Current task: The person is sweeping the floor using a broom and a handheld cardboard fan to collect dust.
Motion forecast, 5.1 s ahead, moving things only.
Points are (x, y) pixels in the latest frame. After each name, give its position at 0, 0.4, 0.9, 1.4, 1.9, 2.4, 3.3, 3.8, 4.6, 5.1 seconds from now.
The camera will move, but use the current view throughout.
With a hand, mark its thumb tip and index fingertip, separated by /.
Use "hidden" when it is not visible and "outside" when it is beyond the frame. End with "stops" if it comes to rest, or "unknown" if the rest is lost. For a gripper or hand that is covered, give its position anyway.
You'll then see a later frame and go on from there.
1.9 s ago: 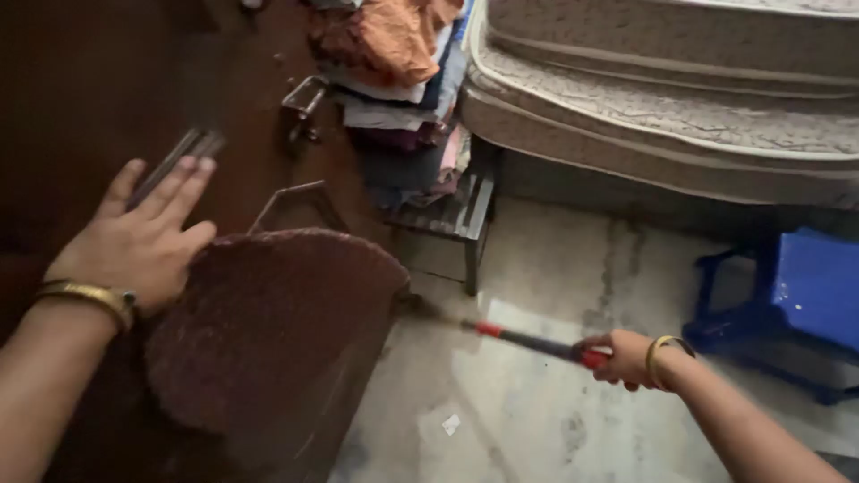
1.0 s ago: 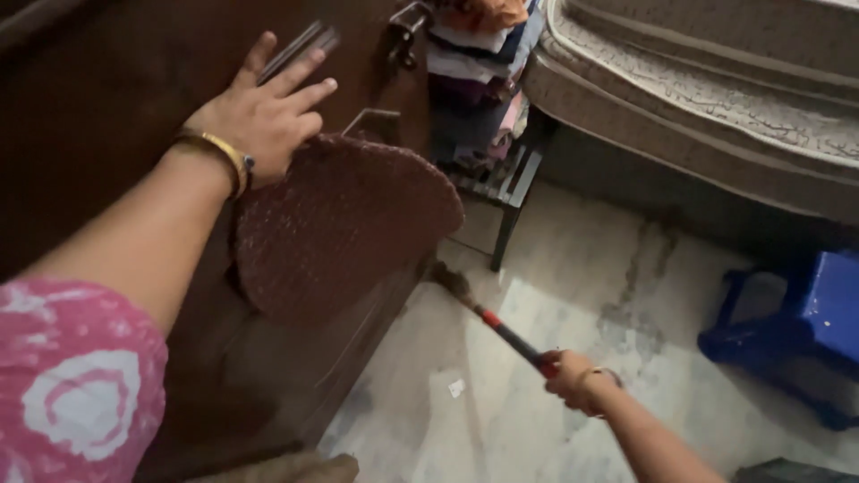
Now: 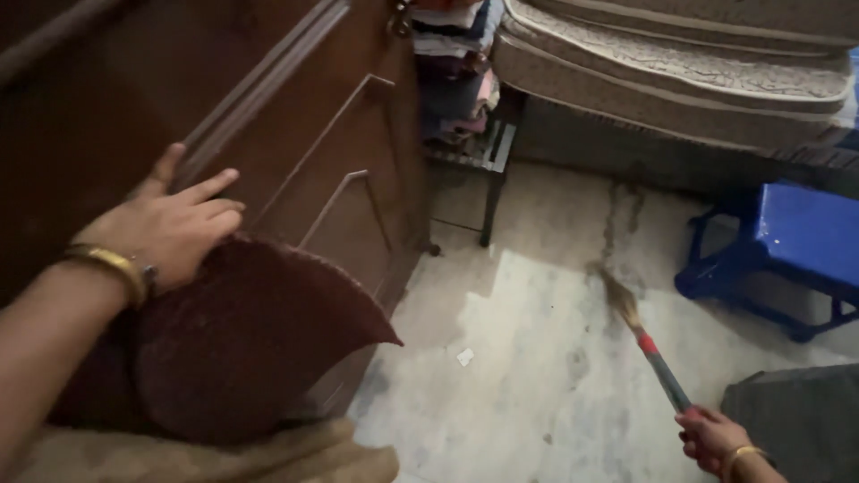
grass broom with red and grey handle: (650, 349) (574, 319) (497, 398) (599, 335) (515, 417) (597, 359) (663, 389) (555, 364) (554, 419) (538, 286)
round maroon woven mat: (255, 338) (224, 283) (256, 251) (353, 276) (353, 379) (317, 360) (443, 292) (474, 305) (462, 302) (452, 279)
left hand: (198, 228)/(226, 223) (130, 198)/(150, 195) (180, 145)/(195, 150) (305, 230)/(319, 218) (280, 329)/(294, 311) (264, 307)/(279, 296) (417, 243)/(427, 234) (447, 254)/(454, 245) (428, 239)/(435, 229) (424, 219)/(439, 209)
right hand: (676, 417)/(681, 412) (615, 403)/(610, 375) (613, 444)/(591, 420) (632, 420)/(635, 389) (609, 469)/(585, 449) (635, 449)/(634, 427) outside/(683, 476) (548, 421)/(545, 423) (521, 420)/(515, 423) (524, 333)/(531, 332)

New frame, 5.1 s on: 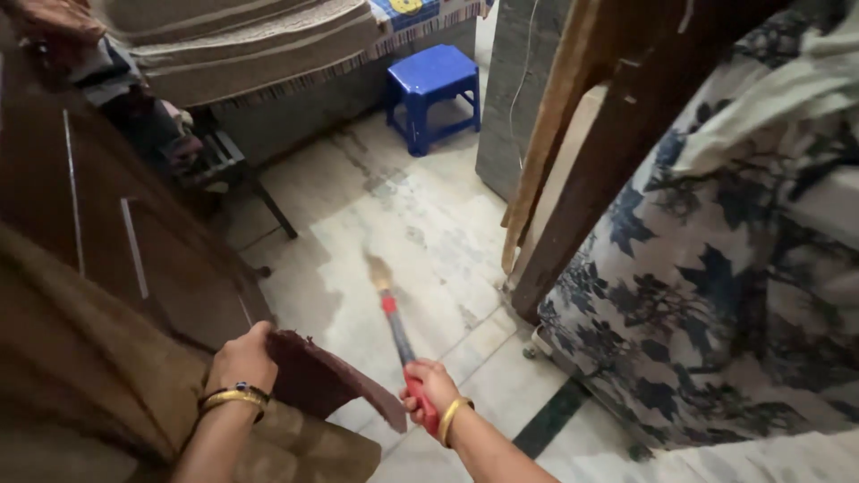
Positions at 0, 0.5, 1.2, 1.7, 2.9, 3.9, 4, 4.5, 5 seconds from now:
grass broom with red and grey handle: (396, 326) (387, 317) (415, 380) (471, 448) (419, 287) (501, 477) outside outside outside
round maroon woven mat: (322, 378) (291, 343) (337, 328) (355, 373) (288, 324) (378, 394) (398, 422) outside outside
left hand: (258, 348)/(267, 330) (235, 352)/(237, 341) (306, 309)/(303, 307) (294, 311)/(289, 307) (246, 300)/(243, 297) (350, 363)/(347, 355) (364, 377)/(358, 369) (359, 431)/(356, 416) (268, 464)/(272, 447)
right hand: (413, 370)/(418, 365) (390, 340)/(388, 347) (426, 411)/(423, 418) (454, 480)/outside (423, 307)/(420, 314) outside outside outside outside

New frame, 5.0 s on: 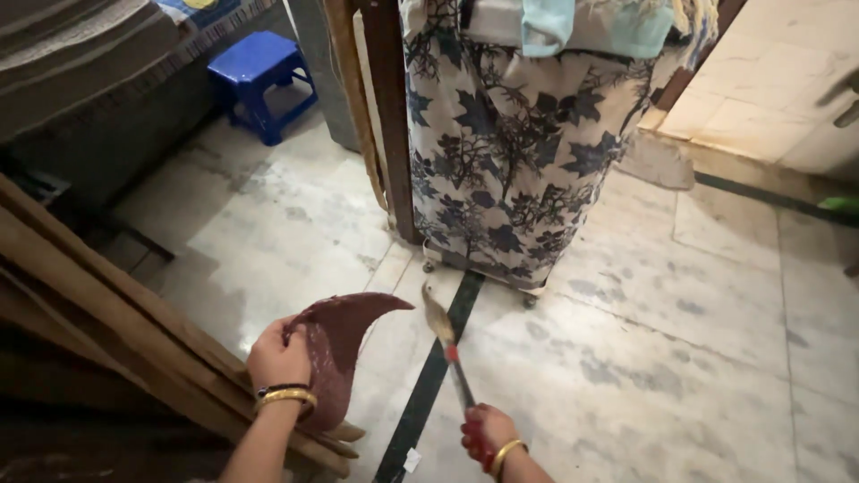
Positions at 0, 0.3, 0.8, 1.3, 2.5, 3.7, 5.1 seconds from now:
grass broom with red and grey handle: (454, 360) (552, 395) (465, 418) (762, 482) (511, 468) outside outside
round maroon woven mat: (338, 349) (328, 396) (318, 427) (356, 433) outside outside outside
left hand: (300, 325)/(295, 318) (280, 356)/(272, 354) (263, 391)/(247, 384) (319, 390)/(306, 380) outside (338, 449)/(322, 441) outside/(419, 480)
right hand: (469, 409)/(472, 412) (527, 444)/(527, 442) outside/(490, 478) outside outside outside outside

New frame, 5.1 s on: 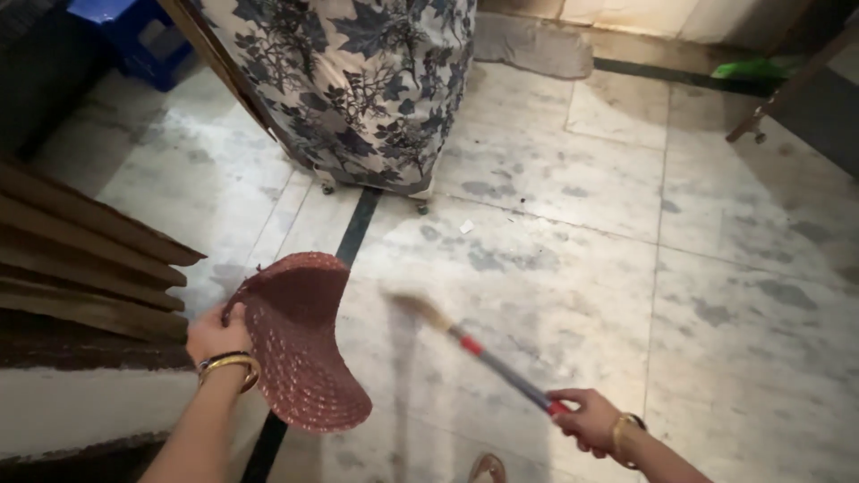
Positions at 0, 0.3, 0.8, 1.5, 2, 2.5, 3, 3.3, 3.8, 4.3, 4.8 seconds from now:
grass broom with red and grey handle: (475, 349) (529, 334) (474, 266) (703, 321) (722, 239) (687, 240) (631, 300) (577, 272) (496, 208) (518, 225) (496, 273)
round maroon woven mat: (298, 338) (323, 307) (379, 254) (540, 184) (570, 217) (564, 222) (440, 229) (361, 265) (255, 280) (332, 269) (332, 269)
left hand: (240, 306)/(228, 309) (272, 272)/(260, 273) (341, 210)/(334, 212) (534, 166)/(527, 167) (587, 133)/(582, 140) (567, 143)/(566, 151) (410, 190)/(411, 197) (319, 205)/(321, 214) (171, 230)/(149, 238) (349, 129)/(344, 110) (405, 77)/(426, 46)
right hand: (557, 416)/(549, 394) (562, 393)/(560, 384) (501, 310)/(502, 308) (613, 335)/(611, 342) (663, 268)/(672, 272) (646, 289)/(653, 295) (626, 326)/(630, 333) (581, 308)/(581, 315) (506, 242)/(512, 245) (529, 267)/(534, 273) (524, 322)/(523, 325)

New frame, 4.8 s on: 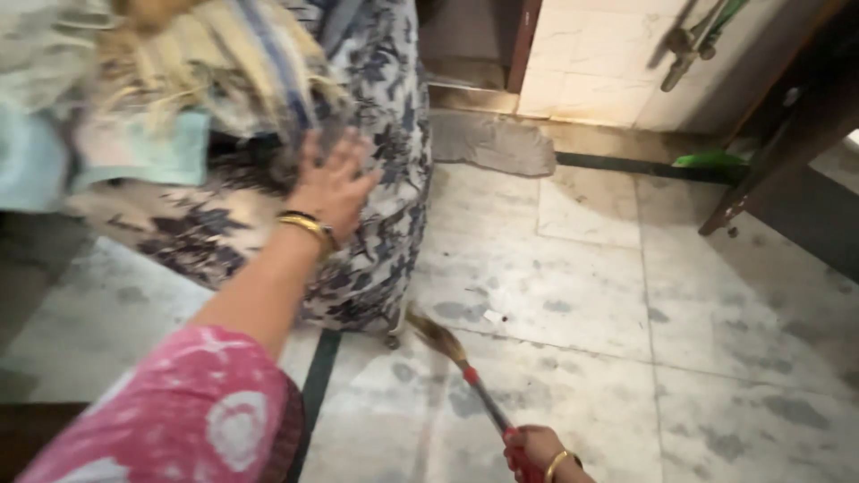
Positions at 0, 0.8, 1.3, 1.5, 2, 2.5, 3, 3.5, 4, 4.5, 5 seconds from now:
grass broom with red and grey handle: (474, 380) (463, 332) (588, 284) (498, 282) (588, 290) (486, 252) (635, 193) (546, 169) (521, 85) (565, 92) (612, 103)
left hand: (350, 208)/(371, 174) (294, 189)/(319, 119) (326, 184)/(341, 139) (386, 216)/(395, 183) (454, 231)/(459, 207) (478, 183)/(483, 164) (473, 150)/(454, 119) (473, 132)/(447, 114) (490, 20)/(472, 7) outside (459, 37)/(453, 28)
right hand: (510, 438)/(509, 440) (500, 391)/(495, 382) (575, 331)/(574, 329) (518, 353)/(519, 339) (583, 330)/(577, 334) (515, 293)/(515, 285) (605, 227)/(607, 228) (538, 193)/(535, 195) (538, 116)/(538, 117) (543, 114)/(539, 119) (586, 125)/(583, 128)

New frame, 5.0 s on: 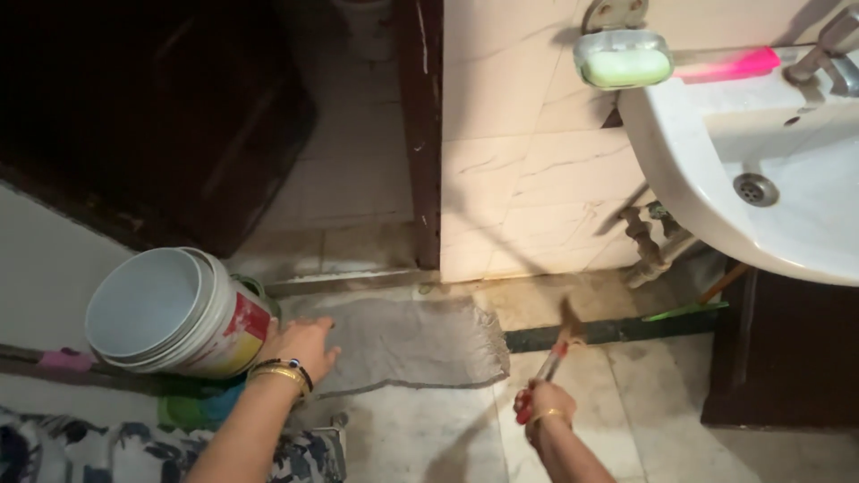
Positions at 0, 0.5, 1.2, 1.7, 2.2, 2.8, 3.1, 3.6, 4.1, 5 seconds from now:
grass broom with red and grey handle: (557, 353) (542, 326) (546, 328) (606, 362) (623, 431) outside outside outside outside outside
left hand: (337, 353)/(330, 325) (415, 303)/(411, 283) (438, 309)/(438, 288) (447, 311)/(449, 291) (510, 315)/(518, 300) (597, 401)/(610, 386) (626, 474)/(640, 462) outside outside outside
right hand: (528, 385)/(524, 390) (512, 362)/(508, 362) (521, 376)/(526, 367) (562, 393)/(554, 392) (601, 470)/(597, 471) outside outside outside outside outside

